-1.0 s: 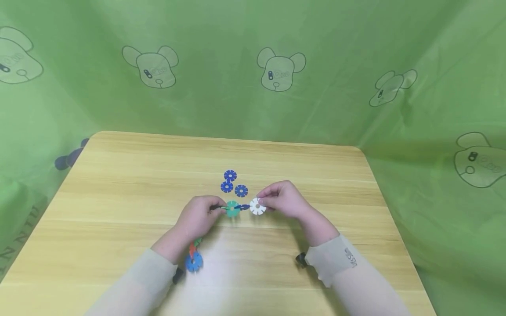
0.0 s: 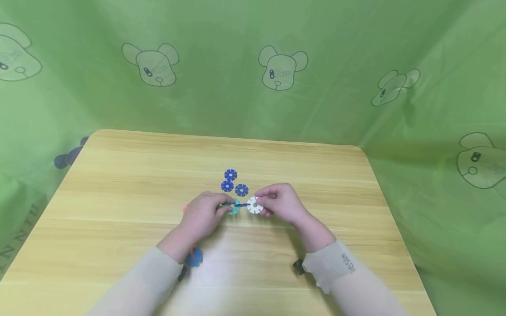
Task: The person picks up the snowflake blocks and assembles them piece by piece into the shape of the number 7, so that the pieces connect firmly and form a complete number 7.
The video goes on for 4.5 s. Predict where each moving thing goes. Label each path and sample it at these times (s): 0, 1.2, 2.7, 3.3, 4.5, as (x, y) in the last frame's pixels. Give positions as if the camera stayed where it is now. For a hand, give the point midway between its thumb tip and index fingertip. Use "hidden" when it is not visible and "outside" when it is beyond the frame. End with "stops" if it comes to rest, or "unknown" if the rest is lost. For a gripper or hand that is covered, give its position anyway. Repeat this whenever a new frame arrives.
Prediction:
multicolored snowflake block chain: (234, 207) (234, 210) (224, 211) stops
white snowflake block: (255, 205) (250, 209) (241, 208) stops
dark blue snowflake block: (242, 190) (242, 190) (241, 189) (243, 192) (258, 209)
right hand: (268, 199) (264, 202) (254, 185) (254, 191) (271, 209)

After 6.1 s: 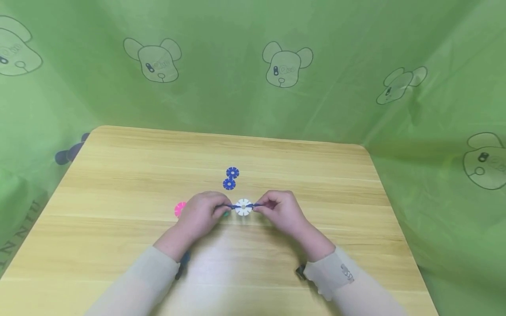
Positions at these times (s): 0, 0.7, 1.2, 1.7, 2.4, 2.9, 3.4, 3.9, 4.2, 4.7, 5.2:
multicolored snowflake block chain: (227, 212) (224, 206) (223, 207) (218, 203) (212, 201) (215, 202) (216, 202) (216, 203) (217, 203) (217, 204) (181, 207)
white snowflake block: (244, 207) (238, 205) (237, 205) (232, 202) (227, 199) stops
dark blue snowflake block: (255, 205) (248, 203) (247, 204) (242, 200) (238, 197) (238, 198) (241, 199) (242, 200) (242, 201) (241, 202) (237, 202)
dark blue snowflake block: (232, 173) (232, 173) (232, 173) (232, 172) (235, 175) (246, 181) (253, 192) (259, 198) (258, 199) (254, 201) (248, 202)
dark blue snowflake block: (229, 183) (229, 183) (229, 183) (229, 183) (233, 187) (246, 196) (251, 206) stops
left hand: (244, 207) (239, 206) (239, 206) (233, 202) (228, 201) (230, 202) (231, 203) (232, 204) (232, 205) (234, 204) (244, 201)
right hand: (267, 207) (266, 204) (255, 181) (245, 168) (248, 174) (258, 181) (266, 188) (273, 193) (272, 195) (268, 197) (262, 197)

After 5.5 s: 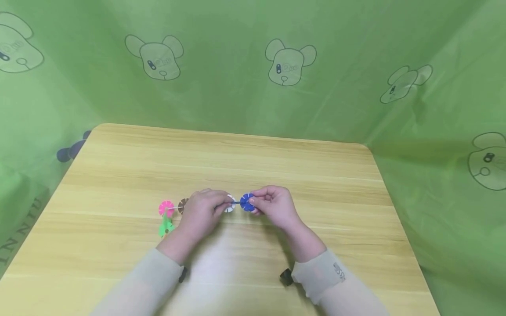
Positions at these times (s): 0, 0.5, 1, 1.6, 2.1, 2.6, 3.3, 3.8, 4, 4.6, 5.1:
right hand: (263, 197) (263, 196) (273, 188) (266, 197) (264, 204) (265, 212) (273, 206) (275, 199) (273, 200) (269, 200) (268, 203)

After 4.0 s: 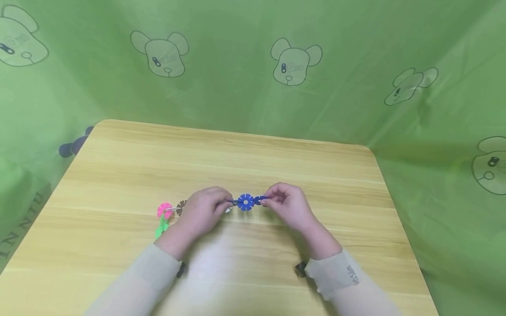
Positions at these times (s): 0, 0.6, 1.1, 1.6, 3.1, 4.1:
multicolored snowflake block chain: (181, 208) (183, 208) (183, 208) (183, 211) (215, 204) (268, 222)
white snowflake block: (229, 209) (229, 209) hidden hidden (240, 219) (269, 255)
dark blue snowflake block: (235, 202) (236, 200) (234, 202) (234, 203) (248, 224) (270, 267)
dark blue snowflake block: (246, 202) (246, 201) (243, 203) (244, 205) (257, 232) (270, 280)
dark blue snowflake block: (259, 199) (257, 199) (255, 201) (256, 203) (268, 237) (274, 299)
left hand: (245, 202) (247, 201) (248, 202) (248, 203) (189, 212) (255, 193)
right hand: (276, 200) (272, 200) (271, 203) (267, 204) (269, 228) (287, 283)

